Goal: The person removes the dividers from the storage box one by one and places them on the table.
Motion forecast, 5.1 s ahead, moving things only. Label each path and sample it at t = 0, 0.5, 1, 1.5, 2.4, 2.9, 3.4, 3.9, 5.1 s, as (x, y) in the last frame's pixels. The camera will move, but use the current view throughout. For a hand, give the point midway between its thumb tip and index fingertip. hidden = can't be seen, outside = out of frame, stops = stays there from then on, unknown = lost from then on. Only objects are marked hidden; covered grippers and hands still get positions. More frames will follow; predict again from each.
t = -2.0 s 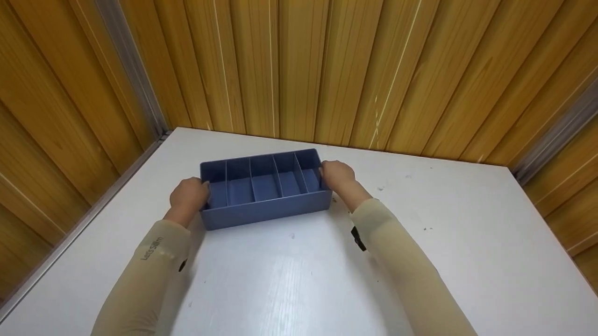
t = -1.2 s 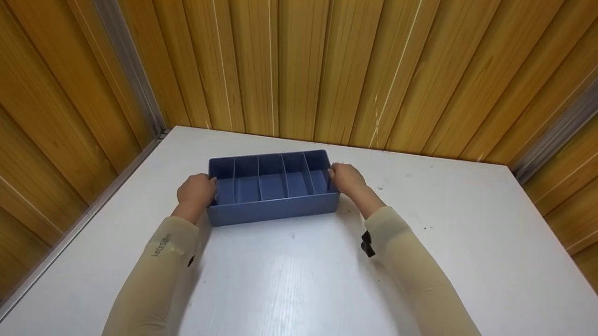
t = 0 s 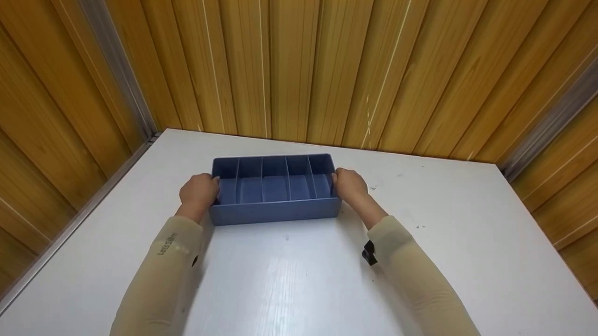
blue storage box: (276, 189) (279, 189) (281, 189) (283, 189) (289, 189) (294, 189) (298, 190) (306, 189) (318, 191)
blue plastic divider: (311, 178) (315, 179) (317, 179) (320, 180) (326, 180) (330, 182) (335, 183) (343, 183) (356, 186)
left hand: (219, 186) (223, 185) (225, 183) (228, 183) (234, 183) (239, 183) (244, 181) (252, 179) (264, 178)
right hand: (339, 179) (344, 182) (346, 183) (349, 183) (355, 185) (359, 186) (365, 188) (373, 188) (386, 191)

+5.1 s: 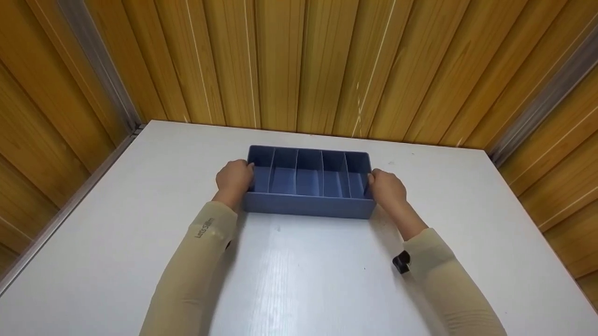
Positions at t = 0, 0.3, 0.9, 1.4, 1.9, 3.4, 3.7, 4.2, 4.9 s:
right hand: (376, 181) (379, 182) (381, 181) (384, 182) (384, 181) (385, 183) (386, 172) (369, 175) (362, 181)

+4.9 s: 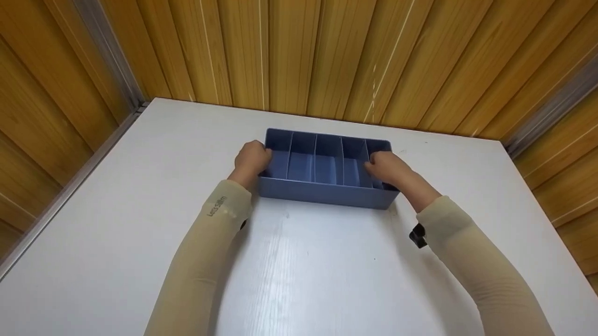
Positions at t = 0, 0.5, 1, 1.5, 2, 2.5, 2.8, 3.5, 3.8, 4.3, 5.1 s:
right hand: (374, 171) (375, 169) (376, 171) (378, 169) (378, 168) (378, 167) (379, 166) (381, 164) (381, 163) (383, 160) (385, 156)

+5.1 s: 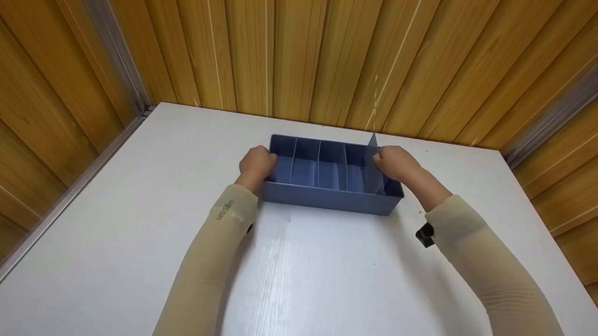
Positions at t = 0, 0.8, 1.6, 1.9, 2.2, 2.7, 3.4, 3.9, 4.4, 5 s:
blue plastic divider: (373, 163) (375, 163) (375, 162) (376, 162) (377, 161) (379, 159) (378, 156) (376, 150) (365, 154) (341, 198)
right hand: (386, 163) (386, 162) (388, 159) (388, 159) (389, 159) (389, 157) (391, 154) (389, 151) (388, 155) (368, 207)

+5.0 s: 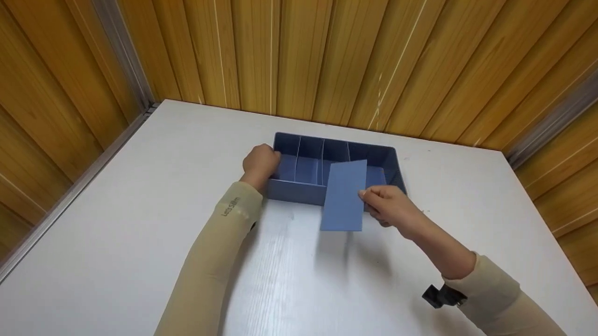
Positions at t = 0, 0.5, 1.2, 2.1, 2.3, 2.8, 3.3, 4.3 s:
blue plastic divider: (345, 196) (322, 224) (292, 235) (280, 230) stops
right hand: (372, 205) (345, 236) (313, 242) (302, 237) (301, 237) (301, 241) (301, 242) (308, 229)

